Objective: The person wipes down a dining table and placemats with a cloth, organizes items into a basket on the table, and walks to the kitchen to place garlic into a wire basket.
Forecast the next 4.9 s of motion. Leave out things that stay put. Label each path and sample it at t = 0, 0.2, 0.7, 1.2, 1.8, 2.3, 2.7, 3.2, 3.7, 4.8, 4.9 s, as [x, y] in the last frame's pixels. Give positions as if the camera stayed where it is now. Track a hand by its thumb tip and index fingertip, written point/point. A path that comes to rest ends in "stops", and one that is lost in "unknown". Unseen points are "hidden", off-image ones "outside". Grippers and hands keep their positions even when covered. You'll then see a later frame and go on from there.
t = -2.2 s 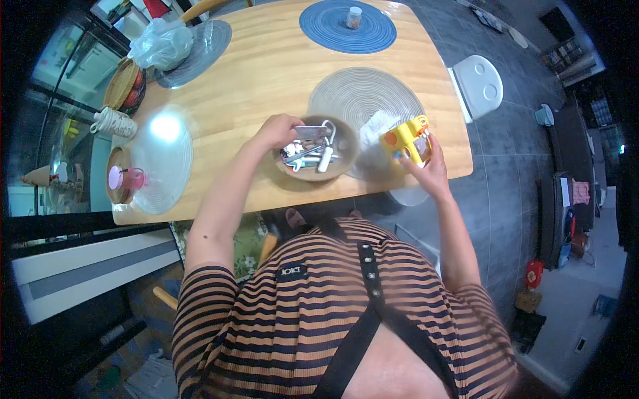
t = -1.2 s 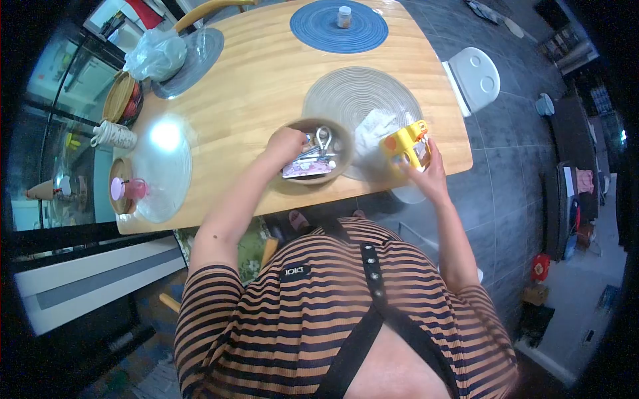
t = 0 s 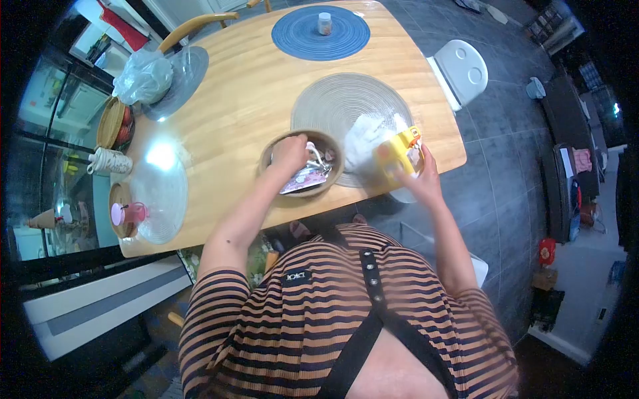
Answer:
yellow toy claw machine: [400, 155] [402, 155] [402, 157] [400, 156] [390, 149] [345, 137] [298, 147] [298, 153] [307, 152] [309, 131] [312, 135]
woven rope basket: [302, 164] [302, 164] [302, 164] [302, 164] [302, 164] [302, 164] [302, 164] [309, 160] [313, 160] [325, 136] [329, 137]
flat purple patterned packet: [306, 179] [306, 179] [306, 179] [306, 179] [306, 179] [306, 179] [306, 179] [306, 179] [308, 179] [313, 163] [316, 164]
small garlic cloves: hidden hidden [307, 145] [295, 150] [278, 157] [233, 199] [260, 218] hidden hidden hidden hidden
left hand: [308, 152]/[303, 151] [295, 157]/[291, 156] [305, 146]/[302, 146] [327, 154]/[318, 154] [284, 141]/[287, 143] [234, 189]/[237, 179] [257, 202]/[262, 198] [270, 191]/[273, 194] [281, 181]/[281, 193] [150, 239]/[153, 242] [139, 242]/[143, 247]
right hand: [399, 173]/[426, 146] [401, 174]/[427, 148] [401, 176]/[428, 150] [398, 175]/[425, 148] [391, 170]/[415, 140] [353, 163]/[367, 120] [314, 168]/[311, 126] [324, 164]/[324, 128] [336, 164]/[343, 149] [337, 152]/[335, 134] [338, 154]/[337, 137]

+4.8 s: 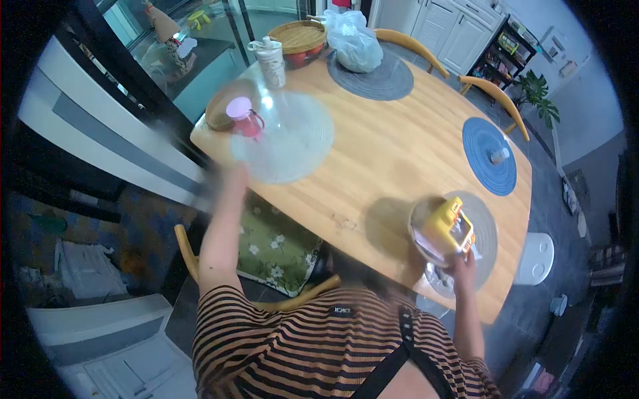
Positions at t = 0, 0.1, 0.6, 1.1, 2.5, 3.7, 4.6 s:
yellow toy claw machine: [450, 226] [448, 230] [425, 234] [425, 237] [510, 326] [468, 278] [320, 231]
woven rope basket: [439, 231] [440, 234] [418, 243] [419, 246] [494, 319] [451, 275] [311, 241]
woven rope basket lid: [230, 104] [230, 104] [231, 105] [206, 120] [455, 276] [441, 287] [307, 256]
flat purple patterned packet: [427, 245] [427, 248] [407, 255] [407, 258] [482, 328] [440, 286] [319, 261]
left hand: [244, 159]/[243, 164] [226, 147]/[225, 155] [220, 127]/[220, 134] [185, 141]/[191, 142] [449, 260]/[446, 259] [455, 271]/[447, 273] [285, 261]/[287, 257]
right hand: [457, 258]/[462, 245] [454, 259]/[461, 247] [435, 258]/[441, 245] [432, 256]/[439, 245] [505, 347]/[510, 338] [469, 301]/[476, 296] [357, 240]/[362, 223]

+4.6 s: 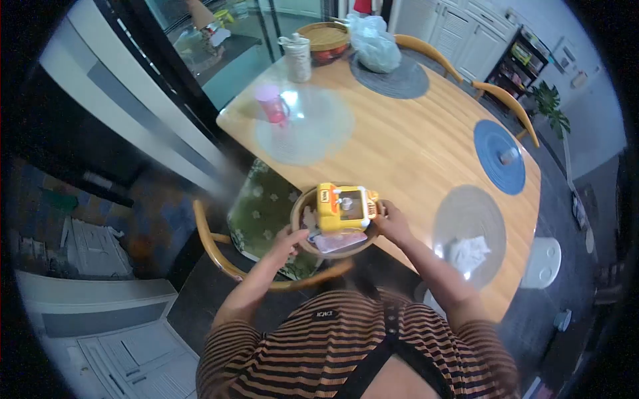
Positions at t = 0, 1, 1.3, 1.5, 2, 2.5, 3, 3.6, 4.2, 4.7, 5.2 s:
yellow toy claw machine: [344, 208] [232, 101] stops
woven rope basket: [334, 220] [235, 108] stops
woven rope basket lid: [329, 234] [243, 112] [243, 111] [241, 119] stops
pink lidded cup: [272, 104] [272, 104] [272, 104] [272, 104] [276, 103] [303, 81] [340, 70] stops
white wiping cloth: [468, 253] [468, 253] [468, 253] [474, 255] [471, 257] [471, 256] [473, 257] [474, 252] [392, 174] [499, 191] [407, 130]
left hand: [310, 233]/[311, 232] [233, 121]/[234, 123] [223, 115]/[231, 123] [223, 139]/[226, 146] [287, 107]/[278, 104] [315, 86]/[306, 82] [346, 81]/[333, 80] [361, 167]/[361, 169] [362, 187]/[361, 187] [364, 188]/[363, 189] [358, 191]/[357, 193]
right hand: [380, 218]/[384, 204] [445, 218]/[449, 210] [471, 243]/[478, 234] [481, 265]/[491, 256] [475, 286]/[486, 283] [470, 268]/[481, 267] [468, 269]/[479, 268] [471, 258]/[486, 259] [389, 192]/[396, 174] [487, 184]/[489, 184] [425, 139]/[423, 137]

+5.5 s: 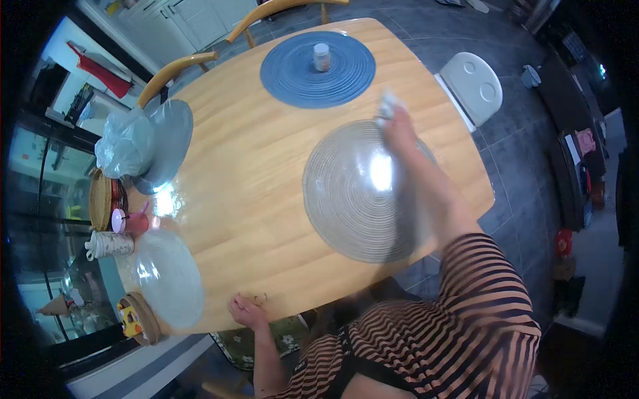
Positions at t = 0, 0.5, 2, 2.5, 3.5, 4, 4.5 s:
white wiping cloth: [388, 108] [411, 200] [469, 155] [477, 174] [451, 122] [451, 120] [406, 59]
left hand: [237, 298]/[239, 296] [259, 283]/[265, 281] [409, 205]/[402, 208] [406, 204]/[402, 206] [457, 210]/[452, 213] [466, 219]/[463, 218] [467, 195]/[463, 198]
right hand: [385, 121]/[391, 109] [423, 222]/[424, 201] [478, 168]/[480, 155] [484, 190]/[486, 172] [461, 131]/[459, 113] [460, 122]/[459, 111] [414, 58]/[414, 52]

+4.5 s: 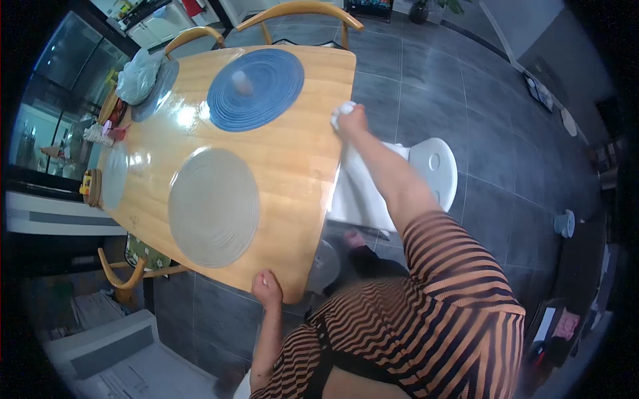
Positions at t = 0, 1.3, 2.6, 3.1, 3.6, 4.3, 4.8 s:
white wiping cloth: [342, 114] [292, 336] [514, 151] [486, 95] [403, 40] [331, 57] [320, 97]
left hand: [266, 272]/[268, 272] [267, 351]/[271, 347] [439, 153]/[440, 154] [417, 104]/[418, 103] [409, 102]/[406, 102] [401, 125]/[397, 126] [378, 123]/[376, 124]
right hand: [338, 116]/[352, 109] [289, 335]/[290, 323] [520, 138]/[509, 137] [485, 82]/[478, 86] [400, 36]/[393, 38] [344, 66]/[328, 59] [336, 87]/[321, 91]

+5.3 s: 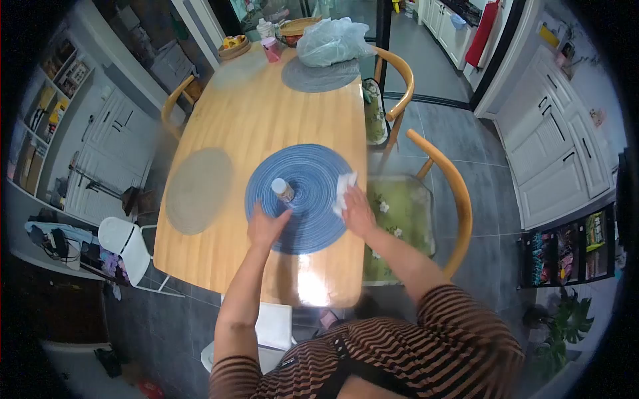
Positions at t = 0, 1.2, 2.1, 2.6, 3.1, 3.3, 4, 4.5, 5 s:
white wiping cloth: [344, 193] [252, 283] [418, 334] [529, 318] [542, 276] [566, 239] [571, 194] [577, 177] [565, 159]
small toothpick jar: [283, 191] [238, 355] [362, 345] [558, 263] [574, 182] [585, 156] [608, 148] stops
left hand: [288, 216]/[257, 204] [237, 361]/[232, 359] [363, 356]/[355, 350] [564, 269]/[560, 260] [580, 181]/[574, 176] [590, 157]/[583, 150] [611, 149]/[607, 142] [608, 140]/[605, 141] [585, 98]/[588, 107]
right hand: [345, 213]/[346, 196] [267, 291]/[259, 280] [419, 337]/[416, 328] [533, 314]/[528, 311] [545, 273]/[543, 272] [569, 239]/[565, 240] [573, 192]/[571, 192] [579, 175]/[576, 174] [566, 156]/[564, 156]

